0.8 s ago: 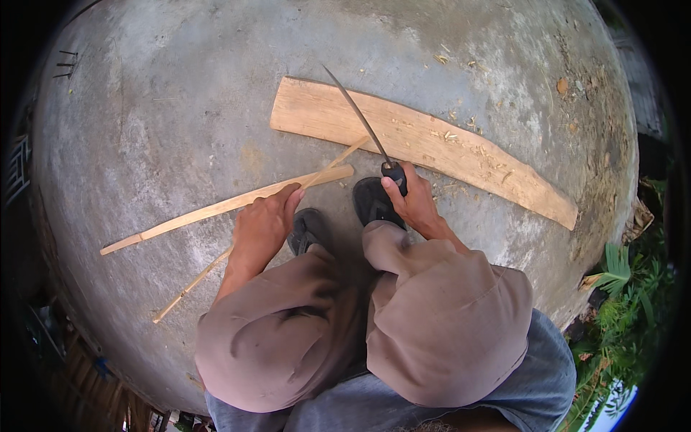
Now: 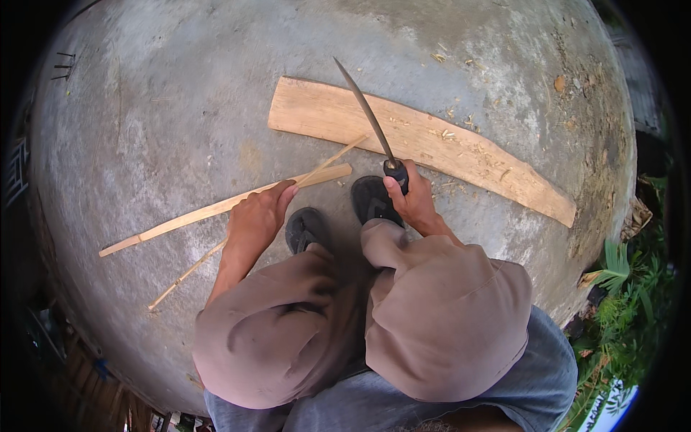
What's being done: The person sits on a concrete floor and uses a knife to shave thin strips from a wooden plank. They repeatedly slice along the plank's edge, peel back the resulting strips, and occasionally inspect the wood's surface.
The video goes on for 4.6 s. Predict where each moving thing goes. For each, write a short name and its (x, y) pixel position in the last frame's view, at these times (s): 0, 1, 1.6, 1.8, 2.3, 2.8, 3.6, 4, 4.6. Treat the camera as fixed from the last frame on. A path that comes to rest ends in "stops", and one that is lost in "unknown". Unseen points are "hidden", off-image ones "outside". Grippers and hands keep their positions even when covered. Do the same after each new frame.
long knife with black handle: (375, 124) (368, 132) (375, 129) (367, 131) (376, 131) (367, 128) (363, 133) (364, 134) (370, 135)

